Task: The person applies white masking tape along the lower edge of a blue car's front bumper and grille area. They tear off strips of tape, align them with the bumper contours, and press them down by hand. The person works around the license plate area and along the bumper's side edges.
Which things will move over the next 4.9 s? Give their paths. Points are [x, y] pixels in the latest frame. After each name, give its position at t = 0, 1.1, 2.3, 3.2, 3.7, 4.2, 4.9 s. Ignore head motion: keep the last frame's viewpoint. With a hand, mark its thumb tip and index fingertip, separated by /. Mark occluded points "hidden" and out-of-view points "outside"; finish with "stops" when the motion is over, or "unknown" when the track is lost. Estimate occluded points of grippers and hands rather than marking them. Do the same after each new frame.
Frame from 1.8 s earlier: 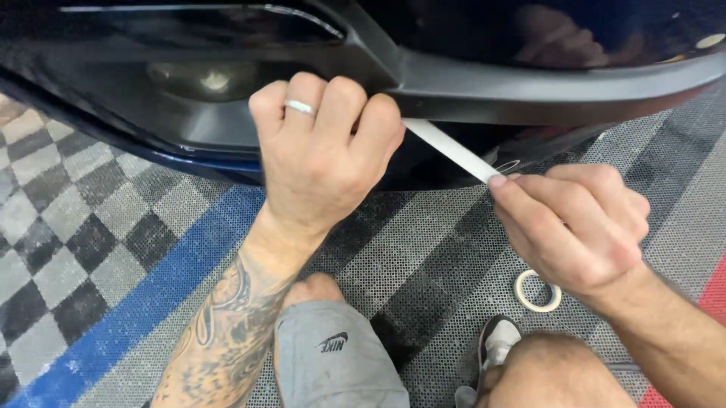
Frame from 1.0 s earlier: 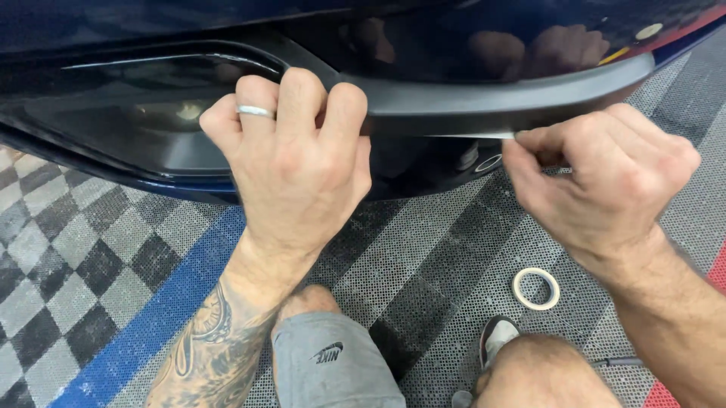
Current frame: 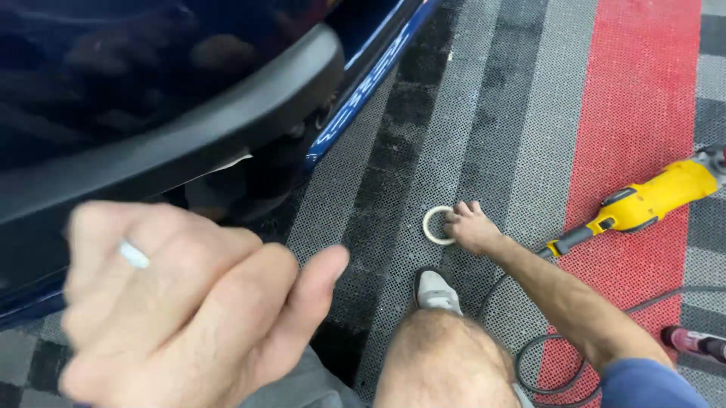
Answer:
roll of white masking tape: [441, 226] [352, 247] [410, 80] [412, 32] outside [315, 275] [100, 363]
left hand: [342, 225]/[288, 264] [330, 270]/[333, 263] [202, 243]/[174, 269] [114, 184]/[33, 236] [330, 145]/[344, 69] [334, 318]/[300, 237] [196, 307]/[158, 325]
right hand: [449, 239]/[445, 230] [412, 282]/[407, 269] [408, 110]/[413, 98] [387, 25]/[374, 29] [370, 17]/[369, 45] [400, 245]/[395, 212] [250, 314]/[195, 264]

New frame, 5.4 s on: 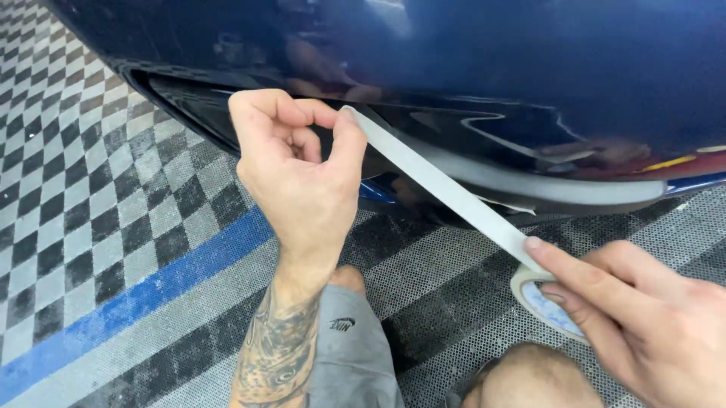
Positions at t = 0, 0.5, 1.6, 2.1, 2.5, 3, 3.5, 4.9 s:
roll of white masking tape: [554, 304] [541, 267] [533, 279] [530, 283] [519, 280] [539, 279] [582, 261] outside
long strip of white masking tape: [440, 185] [443, 172] [431, 172] [434, 177] [430, 172] [444, 185] [464, 175] [512, 198]
left hand: [345, 117]/[299, 125] [341, 110]/[243, 59] [334, 110]/[205, 81] [339, 113]/[241, 98] [334, 112]/[256, 95] [378, 152]/[385, 124] [381, 147]/[396, 133] [393, 194]/[420, 152]
right hand: [556, 295]/[539, 241] [543, 261]/[518, 220] [534, 270]/[507, 223] [534, 269]/[506, 223] [520, 268]/[499, 221] [544, 259]/[517, 216] [575, 249]/[545, 207] outside

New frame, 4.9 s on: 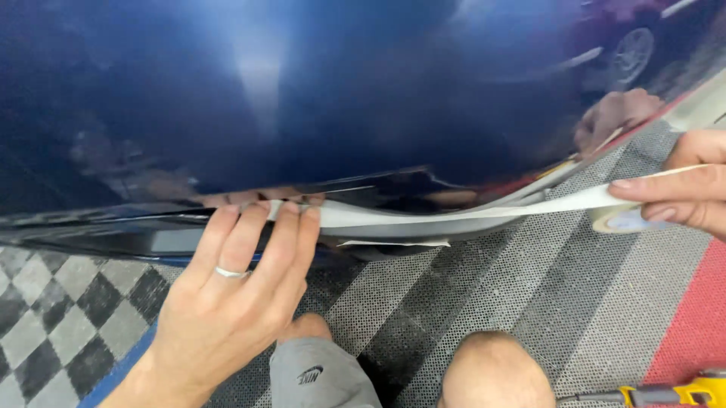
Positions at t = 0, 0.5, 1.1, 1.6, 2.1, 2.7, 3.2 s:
roll of white masking tape: [630, 215] [667, 201] [530, 267] [633, 308] [619, 178] [562, 251] [499, 314]
long strip of white masking tape: [420, 219] [425, 229] [394, 210] [355, 216] stops
left hand: [296, 267]/[312, 211] [304, 276]/[328, 220] [339, 253]/[356, 202] [555, 335]/[546, 330] [492, 232]/[465, 238] [456, 264]/[467, 221] [483, 284]/[502, 239]
right hand: [649, 226]/[621, 191] [658, 227]/[626, 214] [516, 272]/[507, 265] [607, 331]/[604, 286] [620, 174]/[565, 176] [543, 221]/[517, 191] [479, 295]/[466, 254]

